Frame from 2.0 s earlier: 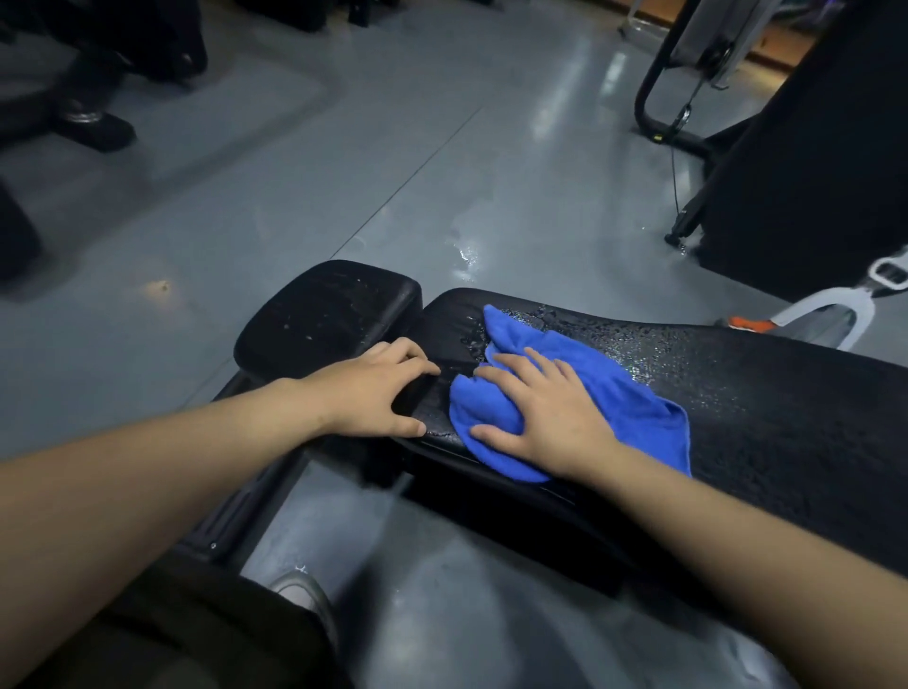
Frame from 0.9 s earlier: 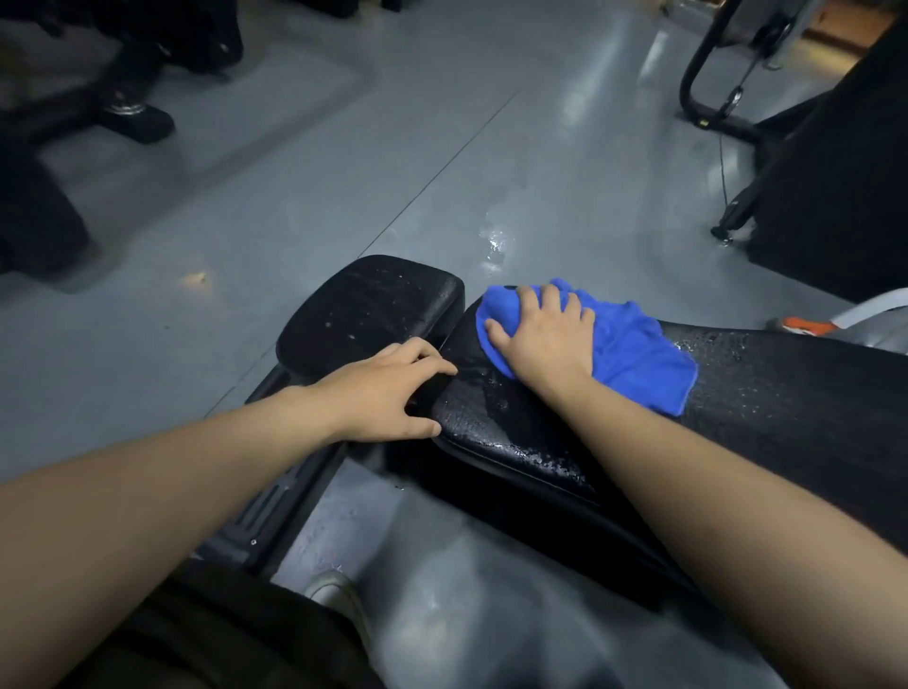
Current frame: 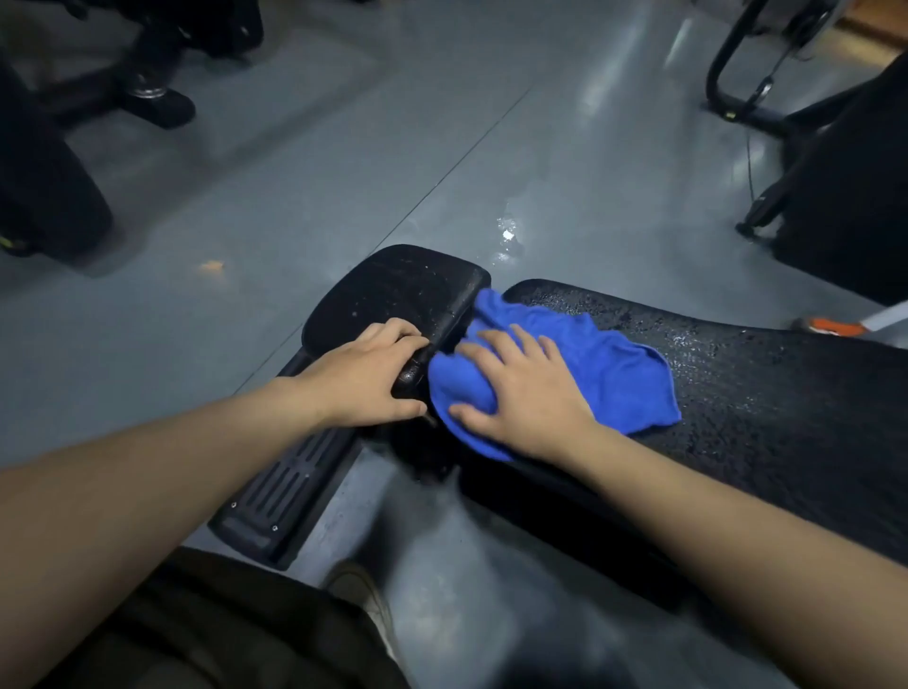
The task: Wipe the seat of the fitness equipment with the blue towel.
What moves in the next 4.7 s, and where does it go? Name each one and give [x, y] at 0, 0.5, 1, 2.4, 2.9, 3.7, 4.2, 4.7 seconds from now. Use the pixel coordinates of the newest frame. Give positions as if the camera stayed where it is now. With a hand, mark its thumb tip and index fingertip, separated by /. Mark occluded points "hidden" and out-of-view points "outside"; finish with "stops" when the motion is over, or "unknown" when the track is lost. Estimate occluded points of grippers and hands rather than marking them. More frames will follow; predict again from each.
blue towel: [550, 372] [558, 344] [537, 378] [749, 485] outside outside outside outside
left hand: [431, 404]/[432, 333] [417, 410]/[415, 333] [414, 412]/[420, 326] [622, 514]/[648, 402] [724, 585]/[815, 467] [791, 610]/[820, 482] outside outside
right hand: [456, 407]/[466, 349] [455, 332]/[483, 301] [439, 416]/[460, 353] [647, 533]/[659, 433] outside outside/[879, 570] outside outside

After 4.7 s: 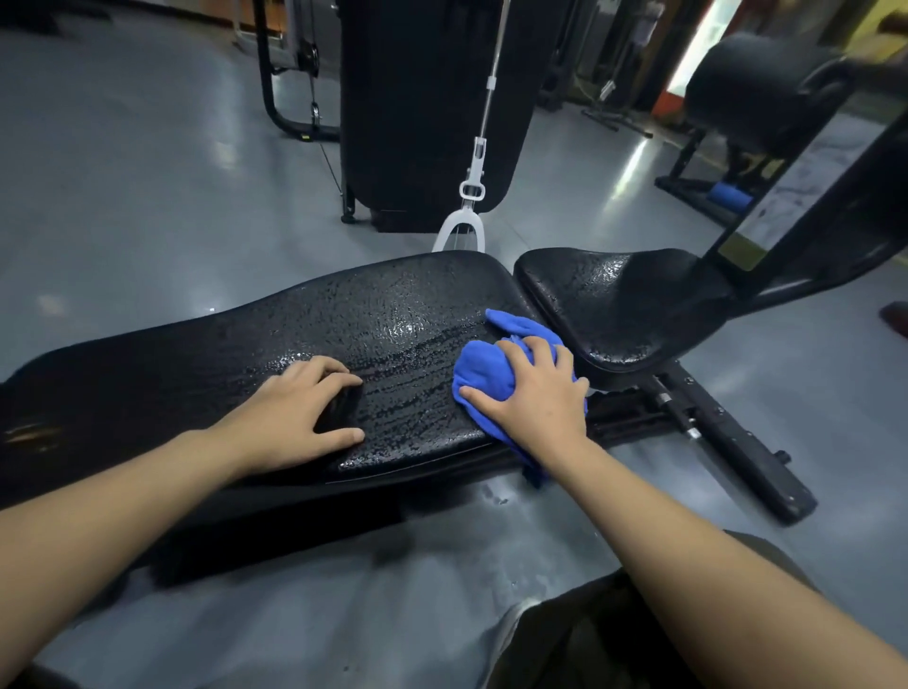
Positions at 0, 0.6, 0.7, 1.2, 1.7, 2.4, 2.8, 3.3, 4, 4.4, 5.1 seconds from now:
blue towel: [514, 381] [487, 304] [484, 297] [487, 314] [460, 273] [378, 274] [354, 281] [271, 304] [247, 316] [142, 345] [216, 388]
left hand: [363, 432]/[362, 379] [360, 396]/[361, 359] [358, 391]/[359, 352] [339, 376]/[344, 335] [309, 365]/[313, 326] [274, 370]/[278, 329] [257, 371]/[263, 331] [167, 410]/[177, 364] [120, 433]/[129, 381] [60, 455]/[67, 399] [138, 474]/[130, 353]
right hand: [464, 388]/[501, 347] [444, 312]/[470, 283] [441, 305]/[466, 277] [443, 337]/[462, 297] [424, 276]/[447, 255] [298, 290]/[332, 277] [279, 299]/[305, 279] [180, 331]/[221, 311] [147, 342]/[188, 314] [29, 385]/[57, 339] [168, 466]/[143, 400]

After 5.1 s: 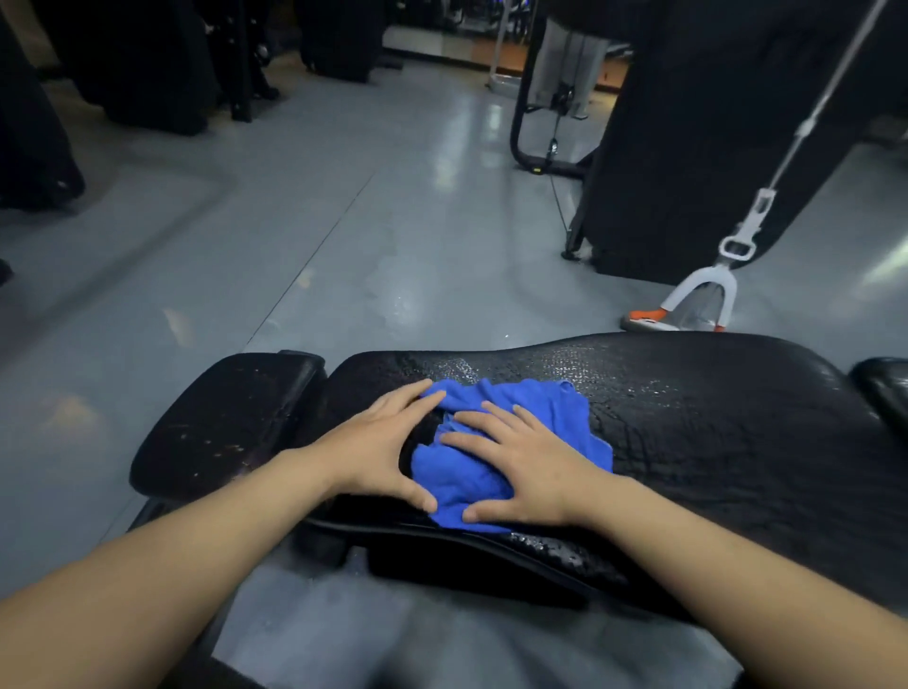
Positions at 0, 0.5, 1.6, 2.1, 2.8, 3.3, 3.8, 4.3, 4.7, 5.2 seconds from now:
blue towel: [511, 443] [494, 454] [257, 451] [265, 438] [242, 434] [248, 383] [196, 437] [196, 460] [222, 449] [278, 386]
left hand: [436, 507]/[443, 385] [469, 500]/[485, 397] [231, 516]/[260, 410] [273, 438]/[289, 408] [262, 439]/[268, 400] [261, 368]/[264, 350] [200, 443]/[194, 414] [235, 495]/[224, 441] [273, 464]/[274, 406] [316, 391]/[325, 352]
right hand: [463, 511]/[445, 432] [503, 487]/[506, 408] [316, 433]/[327, 394] [332, 440]/[337, 396] stops

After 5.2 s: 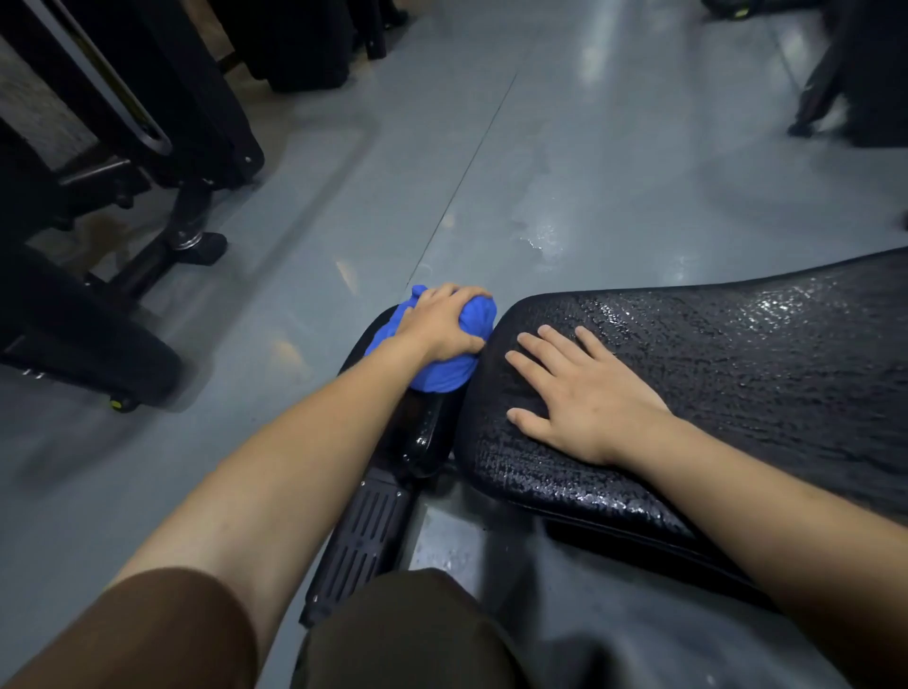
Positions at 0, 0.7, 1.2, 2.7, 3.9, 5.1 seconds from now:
blue towel: [440, 340] [394, 333] [368, 398] [415, 375] [399, 404] [552, 326]
left hand: [481, 345]/[486, 298] [432, 310]/[406, 293] [397, 380]/[363, 354] [460, 380]/[472, 334] [426, 457]/[399, 353] [525, 380]/[535, 270]
right hand: [514, 407]/[510, 346] [510, 404]/[508, 342] [512, 407]/[508, 345] [510, 407]/[508, 346] [416, 445]/[424, 348] [595, 372]/[598, 317]

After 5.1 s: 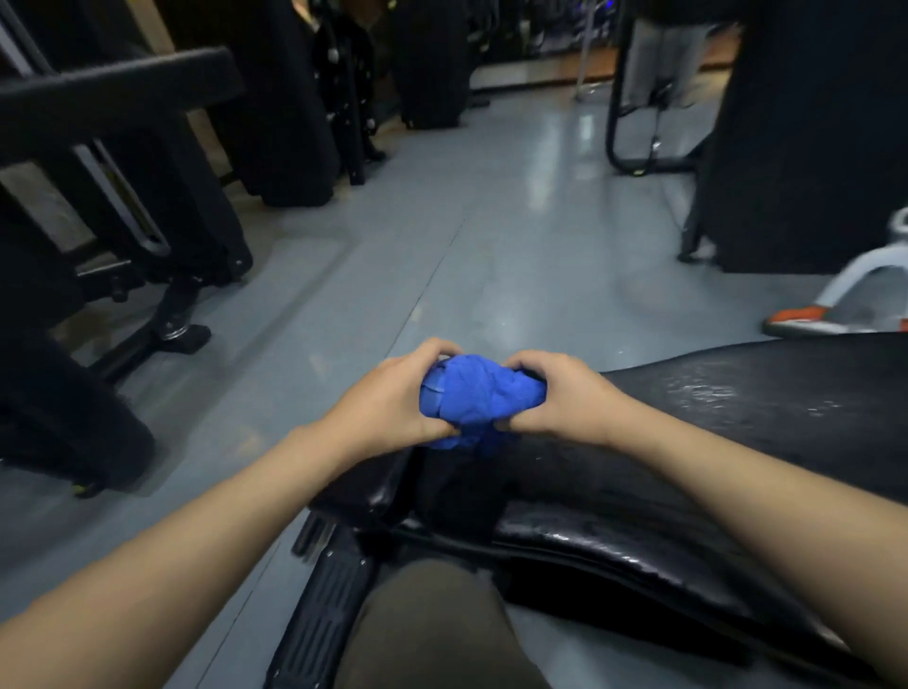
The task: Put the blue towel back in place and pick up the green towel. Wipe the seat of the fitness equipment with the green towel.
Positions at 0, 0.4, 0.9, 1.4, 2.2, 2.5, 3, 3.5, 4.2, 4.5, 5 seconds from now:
blue towel: [475, 398] [844, 329] outside hidden hidden hidden hidden hidden hidden hidden hidden
left hand: [458, 431]/[462, 363] [877, 351]/outside unknown
right hand: [499, 425]/[501, 391] outside unknown

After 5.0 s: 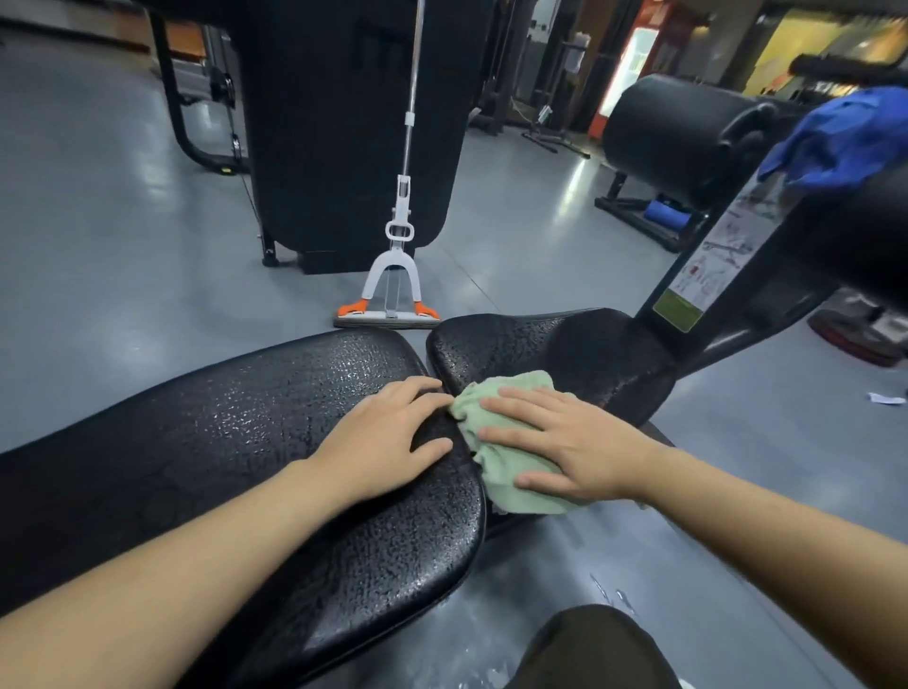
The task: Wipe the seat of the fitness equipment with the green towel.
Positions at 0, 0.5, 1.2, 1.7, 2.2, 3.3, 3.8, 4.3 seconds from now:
green towel: [516, 440] [473, 369] [467, 372] [493, 385] [510, 345] [548, 359] [596, 360] [598, 398]
left hand: [451, 440]/[454, 395] [443, 430]/[430, 384] stops
right hand: [511, 473]/[484, 428] [452, 375]/[439, 343] [449, 376]/[434, 352] [464, 397]/[457, 370] [488, 342]/[486, 319] [520, 364]/[519, 338] [588, 353]/[574, 335] [573, 403]/[584, 371]

